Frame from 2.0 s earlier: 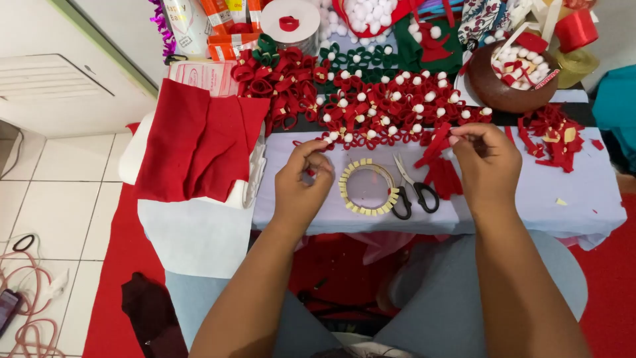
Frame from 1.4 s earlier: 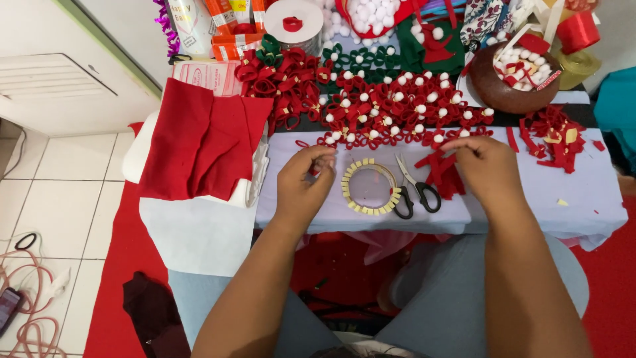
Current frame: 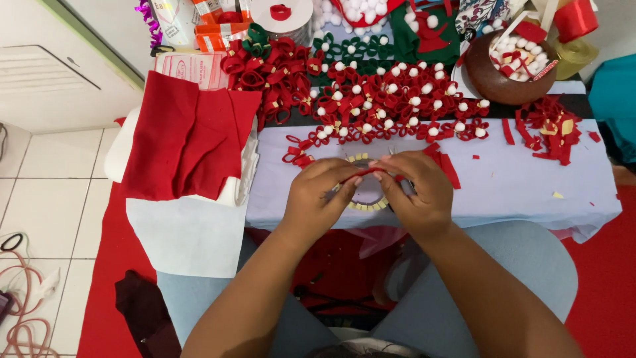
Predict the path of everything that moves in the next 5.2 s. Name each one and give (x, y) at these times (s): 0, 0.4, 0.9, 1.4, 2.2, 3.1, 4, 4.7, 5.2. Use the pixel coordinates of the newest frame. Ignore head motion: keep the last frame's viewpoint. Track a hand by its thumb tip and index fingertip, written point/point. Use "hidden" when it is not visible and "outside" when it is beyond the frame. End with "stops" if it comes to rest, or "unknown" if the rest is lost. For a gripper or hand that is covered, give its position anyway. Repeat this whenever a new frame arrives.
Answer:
left hand: (359, 176)/(365, 169) (362, 179)/(362, 170) (356, 173)/(357, 159) (351, 172)/(349, 157) (352, 172)/(358, 164) (350, 171)/(346, 153) (352, 169)/(344, 152) (366, 188)/(367, 161) (361, 183)/(353, 155)
right hand: (374, 172)/(382, 160) (377, 167)/(395, 160) (365, 181)/(370, 175) (364, 181)/(363, 176) (370, 174)/(371, 171) (370, 176)/(364, 183) (367, 176)/(364, 176) (370, 179)/(372, 174) (368, 181)/(369, 174)

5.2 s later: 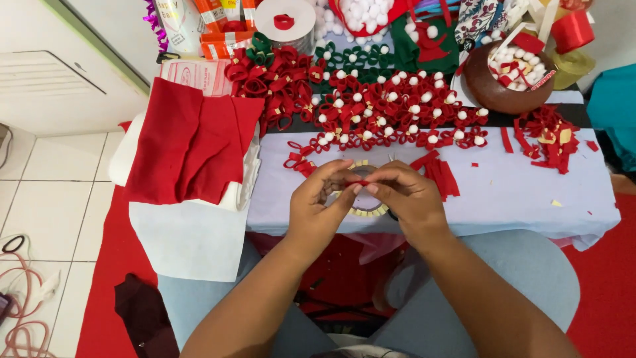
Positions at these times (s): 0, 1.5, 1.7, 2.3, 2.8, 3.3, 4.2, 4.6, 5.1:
red felt strip: (362, 183) (348, 175) (353, 177) (358, 184) (365, 185) (365, 184) (356, 185) stops
left hand: (359, 187)/(351, 160) (348, 178)/(341, 156) (356, 183)/(349, 159) (357, 187)/(356, 165) (363, 192)/(359, 161) (365, 190)/(351, 154) (359, 188)/(347, 155) (361, 189)/(354, 158) (364, 192)/(357, 157)
right hand: (366, 186)/(367, 179) (392, 171)/(395, 170) (380, 174)/(382, 176) (375, 186)/(381, 186) (374, 188)/(389, 175) (370, 192)/(394, 169) (370, 184)/(373, 187) stops

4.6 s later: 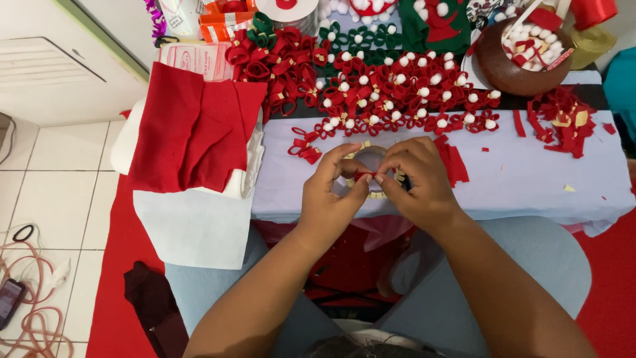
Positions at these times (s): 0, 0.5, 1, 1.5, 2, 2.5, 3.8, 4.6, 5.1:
red felt strip: (365, 175) (364, 178) (350, 170) (359, 171) (367, 168) (369, 169) (376, 181) (367, 180) (370, 182)
left hand: (367, 178)/(360, 146) (370, 181)/(362, 145) (355, 170)/(344, 144) (367, 171)/(353, 150) (366, 171)/(353, 149) (369, 173)/(357, 150) (371, 184)/(366, 148) (363, 180)/(370, 165) (363, 179)/(370, 177)
right hand: (376, 171)/(381, 175) (375, 173)/(382, 176) (374, 172)/(382, 173) (376, 167)/(377, 165) (376, 164)/(373, 161) (377, 166)/(373, 160) (382, 176)/(385, 179) stops

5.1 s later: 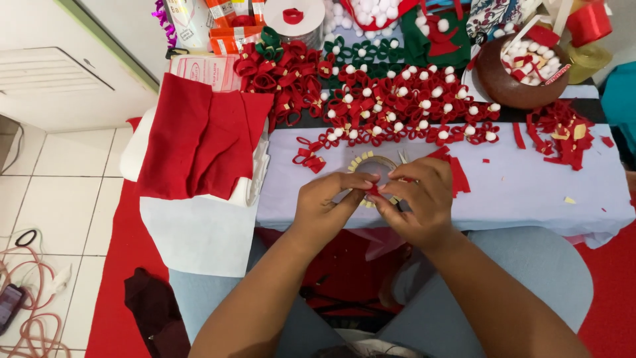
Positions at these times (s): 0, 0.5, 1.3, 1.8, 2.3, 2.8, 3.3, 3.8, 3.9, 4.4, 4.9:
red felt strip: (373, 189) (370, 196) (374, 181) (301, 140) (304, 146) (302, 151) stops
red felt strip: (439, 153) (439, 153) (439, 153) (439, 153) (439, 153) (419, 178) (395, 190) (385, 205) (385, 206) (376, 191) (371, 188)
left hand: (366, 186)/(372, 184) (362, 190)/(368, 190) (368, 182)/(371, 178) (293, 143)/(291, 121) (302, 149)/(304, 129) (323, 160)/(340, 152) (372, 186)/(375, 169) (373, 186)/(383, 184) (378, 188)/(381, 186) (368, 180)/(366, 170) (362, 175)/(360, 170)
right hand: (371, 188)/(384, 188) (376, 185)/(381, 190) (379, 182)/(380, 177) (433, 145)/(431, 142) (467, 131)/(464, 126) (421, 169)/(414, 163) (388, 182)/(390, 171) (388, 183)/(384, 178) (388, 184)/(382, 180) (385, 179)/(380, 166) (372, 190)/(373, 182)

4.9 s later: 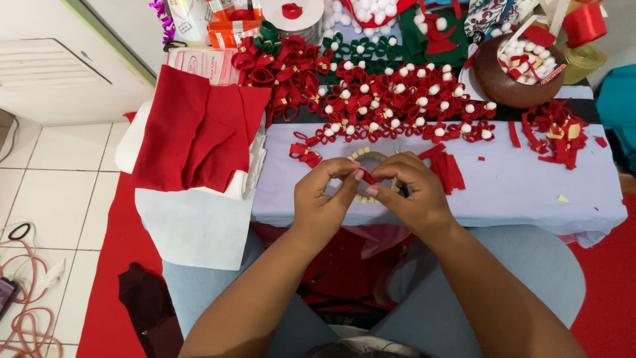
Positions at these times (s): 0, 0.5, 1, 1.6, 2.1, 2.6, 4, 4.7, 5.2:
red felt strip: (368, 177) (373, 172) (373, 172) (373, 175) (371, 175) (374, 181) (355, 167) (348, 164) (349, 162)
left hand: (359, 170)/(358, 165) (364, 176)/(359, 161) (365, 177)/(353, 153) (372, 182)/(359, 154) (371, 180)/(364, 156) (372, 184)/(373, 167) (356, 170)/(342, 140) (345, 168)/(334, 140) (345, 167)/(333, 138)
right hand: (369, 186)/(371, 178) (380, 174)/(378, 172) (374, 181)/(377, 172) (380, 174)/(378, 171) (385, 169)/(384, 167) (380, 177)/(373, 178) (414, 162)/(416, 164) (403, 172)/(404, 178) (393, 170)/(393, 169)

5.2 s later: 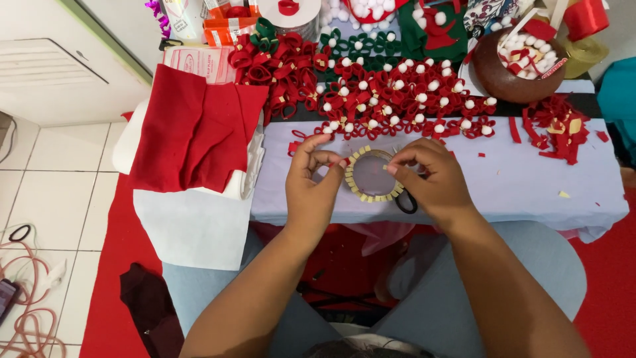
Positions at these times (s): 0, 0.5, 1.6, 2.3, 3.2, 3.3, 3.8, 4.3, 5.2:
red felt strip: (344, 162) (358, 178) (359, 174) (361, 172) (368, 174) (368, 174) (368, 171) (371, 174) (298, 142)
left hand: (342, 165)/(330, 136) (363, 180)/(349, 141) (365, 177)/(341, 136) (362, 174)/(345, 146) (363, 177)/(352, 148) (365, 178)/(352, 148) (364, 175)/(352, 151) (371, 177)/(356, 149) (283, 143)/(283, 113)
right hand: (391, 168)/(391, 166) (374, 177)/(375, 177) (372, 170)/(379, 165) (376, 169)/(376, 167) (378, 171)/(374, 165) (377, 171)/(374, 164) (376, 171)/(374, 165) (383, 168)/(381, 167) (455, 138)/(449, 143)

